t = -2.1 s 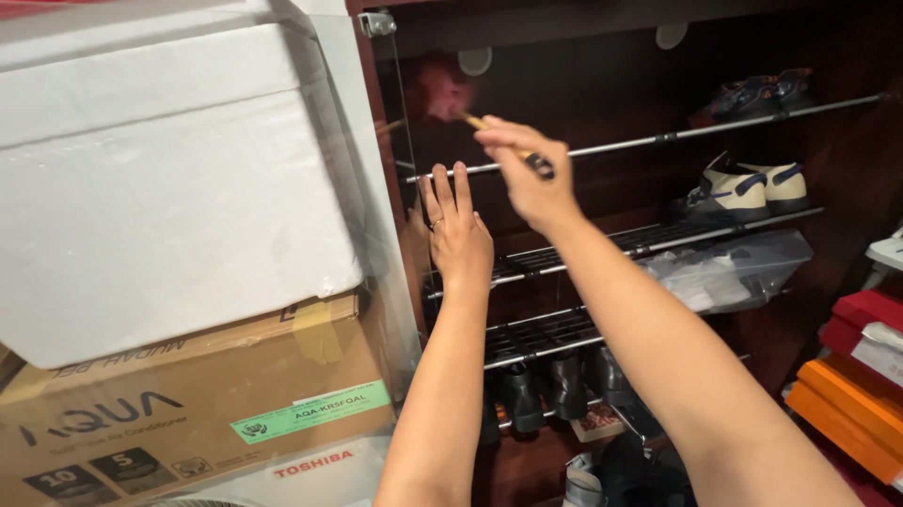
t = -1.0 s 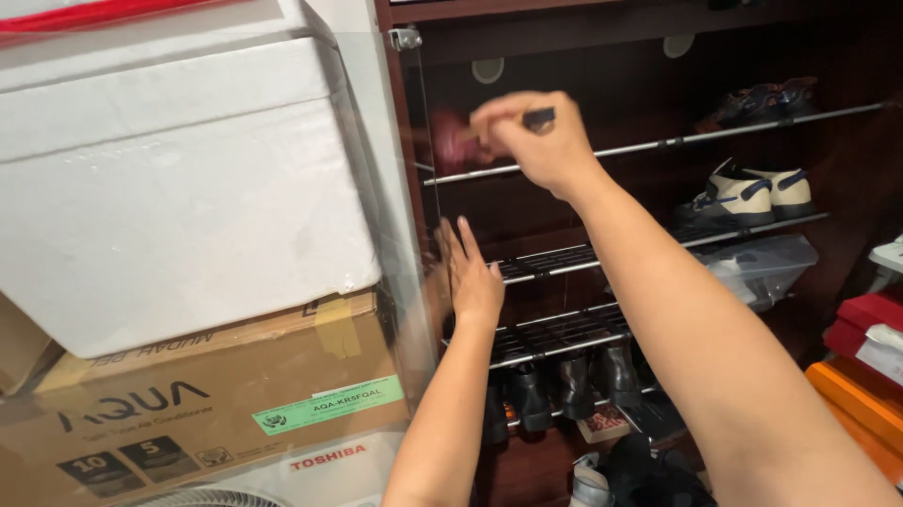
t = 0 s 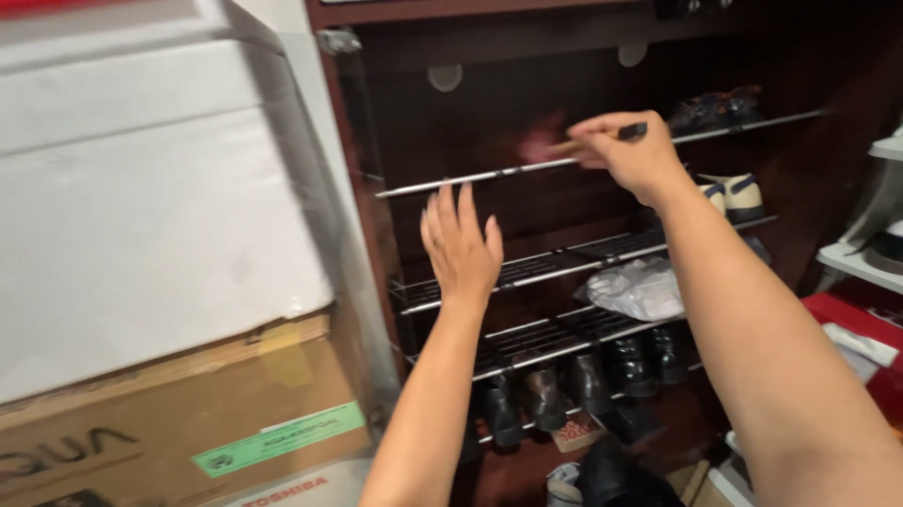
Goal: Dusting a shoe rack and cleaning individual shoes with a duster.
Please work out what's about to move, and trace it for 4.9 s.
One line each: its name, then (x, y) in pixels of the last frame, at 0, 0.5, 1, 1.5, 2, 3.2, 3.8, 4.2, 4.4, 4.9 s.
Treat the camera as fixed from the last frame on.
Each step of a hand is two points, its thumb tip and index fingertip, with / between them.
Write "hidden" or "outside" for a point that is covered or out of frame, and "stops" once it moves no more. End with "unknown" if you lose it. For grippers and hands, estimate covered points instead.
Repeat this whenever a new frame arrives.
pink feather duster with wooden handle: (550, 146) (658, 128) (525, 116) (500, 103) (477, 113) (748, 93) (823, 60) (723, 69) (744, 77) (512, 189)
left hand: (492, 220)/(464, 183) (513, 209)/(498, 164) (508, 213)/(497, 163) (505, 216)/(496, 166) (506, 218)/(498, 164) (504, 216)/(495, 166) (505, 218)/(497, 166) (505, 219)/(496, 167) (506, 219)/(495, 164) (477, 243)/(452, 184)
right hand: (597, 134)/(586, 131) (712, 100)/(703, 101) (600, 100)/(592, 93) (580, 94)/(568, 87) (540, 122)/(528, 111) (779, 101)/(766, 87) (768, 114)/(758, 83) (695, 140)/(678, 114) (703, 134)/(693, 117) (568, 310)/(557, 289)

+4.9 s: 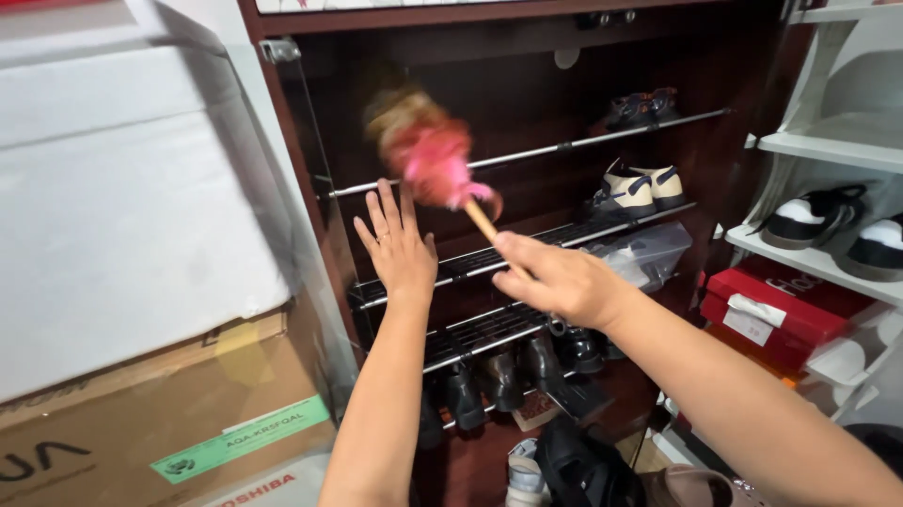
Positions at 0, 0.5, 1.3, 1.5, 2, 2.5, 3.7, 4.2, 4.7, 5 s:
pink feather duster with wooden handle: (451, 183) (572, 95) (578, 79) (612, 78) (691, 70) (588, 116) (498, 139) (613, 116) (664, 151) (603, 185)
left hand: (430, 239)/(401, 185) (409, 236)/(379, 180) (419, 229)/(376, 178) (437, 222)/(408, 173) (437, 213)/(414, 173) (435, 216)/(413, 171) (441, 286)/(406, 279) (439, 287)/(406, 284) (442, 292)/(405, 269) (432, 312)/(383, 281)
right hand: (511, 289)/(499, 271) (574, 176)/(560, 171) (652, 109)/(642, 105) (695, 93)/(687, 88) (688, 98)/(668, 90) (602, 98)/(583, 91) (521, 125)/(508, 124) (653, 91)/(639, 85) (705, 166)/(688, 155) (632, 187)/(621, 175)

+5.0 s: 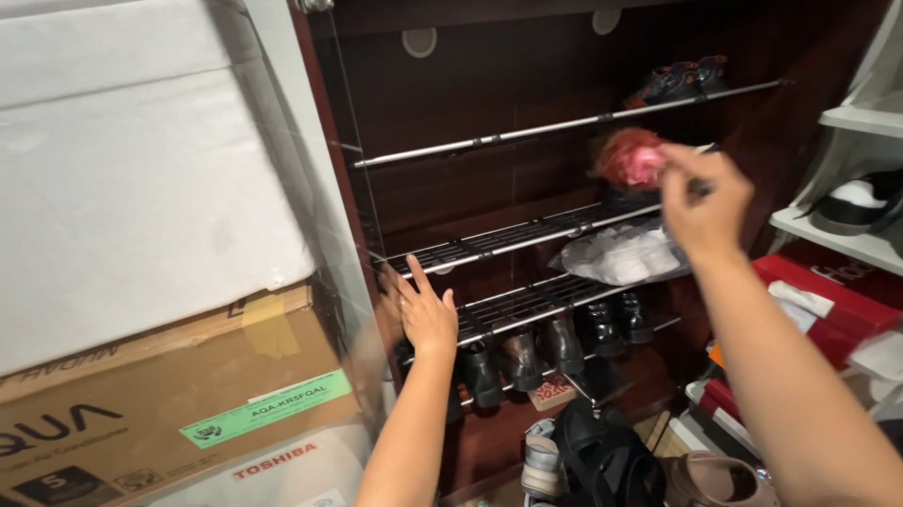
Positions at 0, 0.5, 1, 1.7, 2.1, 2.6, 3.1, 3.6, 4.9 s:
pink feather duster with wooden handle: (646, 165) (483, 226) (428, 244) (552, 165) (442, 225) (602, 194) (646, 205) (579, 209) (438, 255)
left hand: (452, 291)/(403, 257) (441, 303)/(401, 271) (444, 307)/(387, 289) (450, 306)/(404, 274) (433, 301)/(407, 270) (434, 299)/(403, 272) (432, 304)/(409, 273) (425, 306)/(413, 271) (456, 364)/(421, 340)
right hand: (679, 168)/(668, 155) (505, 232)/(496, 230) (450, 259)/(435, 249) (578, 157)/(565, 159) (472, 231)/(462, 228) (597, 203)/(600, 203) (676, 197)/(666, 198) (624, 190)/(610, 193) (492, 251)/(479, 250)

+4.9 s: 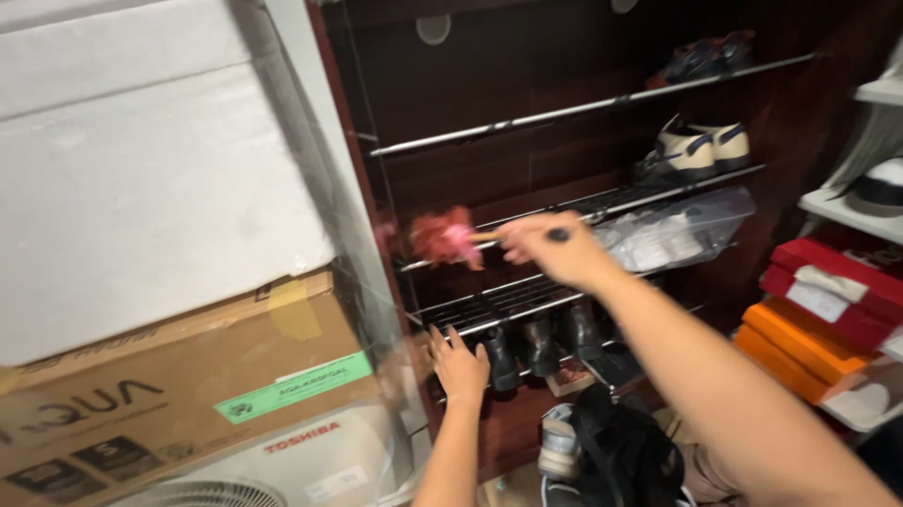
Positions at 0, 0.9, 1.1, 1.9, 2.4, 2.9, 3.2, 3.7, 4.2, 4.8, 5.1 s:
pink feather duster with wooden handle: (461, 238) (623, 257) (605, 260) (556, 236) (561, 234) (455, 281) (440, 331) (441, 348) (593, 282) (679, 195) (691, 202)
left hand: (481, 347)/(446, 324) (486, 365)/(450, 334) (484, 370)/(437, 339) (486, 369)/(430, 344) (489, 368)/(434, 341) (458, 316)/(448, 304) (395, 319)/(399, 297) (419, 317)/(413, 301) (503, 338)/(473, 318) (522, 350)/(488, 322) (523, 352)/(487, 323)
right hand: (515, 232)/(503, 232) (664, 262)/(659, 260) (613, 275)/(615, 266) (567, 252)/(559, 244) (608, 235)/(598, 235) (506, 293)/(493, 288) (464, 365)/(456, 354) (450, 386)/(443, 375) (620, 290)/(607, 289) (666, 205)/(664, 200) (670, 216)/(669, 211)

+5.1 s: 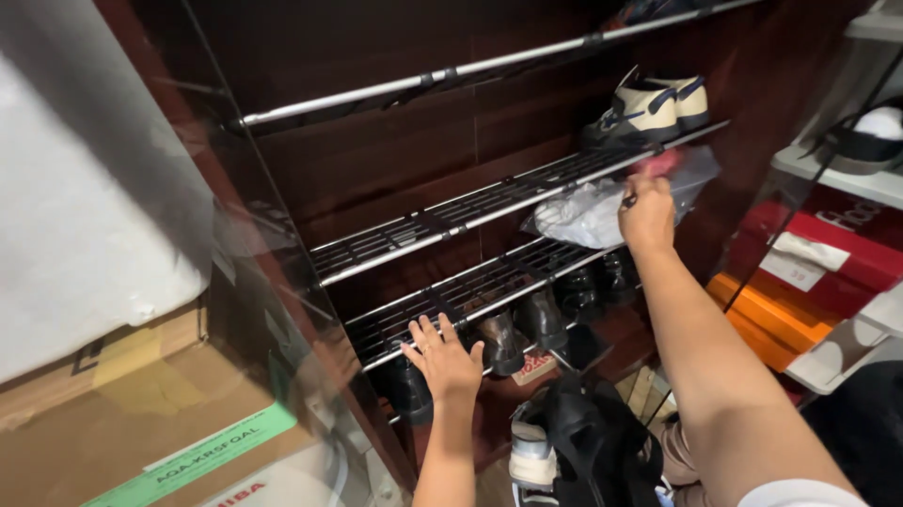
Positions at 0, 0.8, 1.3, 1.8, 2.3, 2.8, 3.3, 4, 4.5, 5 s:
pink feather duster with wooden handle: (652, 168) (750, 167) outside (669, 347) (657, 332) (648, 321) (654, 251) (582, 210) (594, 267) (672, 300)
left hand: (479, 345)/(437, 316) (486, 345)/(444, 313) (488, 348)/(446, 315) (485, 360)/(452, 317) (486, 365)/(454, 320) (489, 361)/(447, 321) (489, 357)/(446, 319) (491, 356)/(447, 319) (489, 355)/(447, 315) (559, 334)/(540, 318)
right hand: (629, 184)/(628, 179) (762, 164)/(762, 154) (803, 129)/(808, 98) (664, 419)/(668, 409) (624, 390)/(625, 388) (631, 340)/(630, 342) (622, 313)/(623, 299) (578, 264)/(576, 256) (623, 333)/(614, 319) (719, 357)/(716, 352)

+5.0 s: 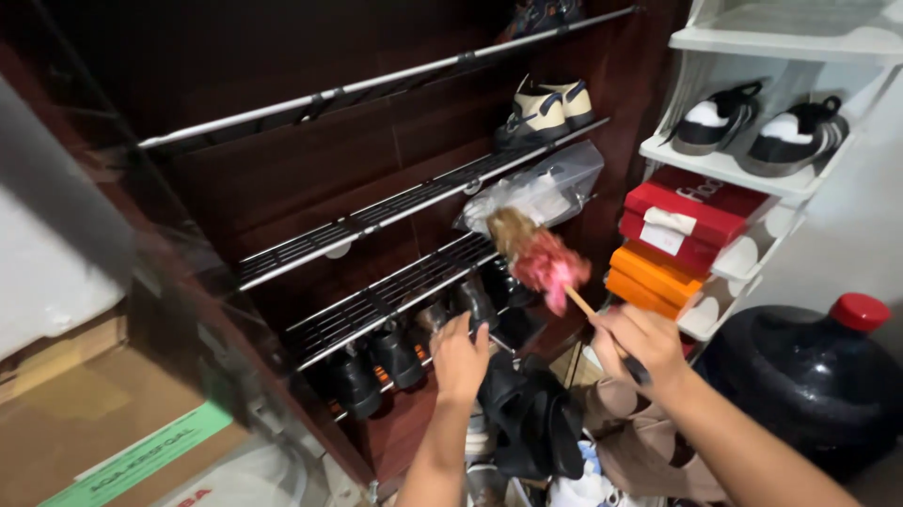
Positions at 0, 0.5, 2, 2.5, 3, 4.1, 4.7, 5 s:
pink feather duster with wooden handle: (559, 280) (594, 233) (500, 249) (511, 226) (561, 198) (571, 166) (559, 85) (567, 79)
clear plastic bag with white shoes: (536, 193) (541, 189) (373, 275) stops
left hand: (485, 326)/(467, 313) (540, 212)/(526, 191) (400, 300)/(342, 276) (444, 302)/(412, 274) (444, 311)/(415, 275) (418, 313)/(385, 290) (419, 306)/(393, 287) (417, 308)/(394, 287)
right hand: (599, 325)/(595, 320) (587, 277)/(592, 267) (534, 263)/(530, 252) (552, 217)/(544, 220) (579, 200)/(580, 200) (572, 174)/(566, 173) (565, 92)/(563, 94) (573, 85)/(564, 76)

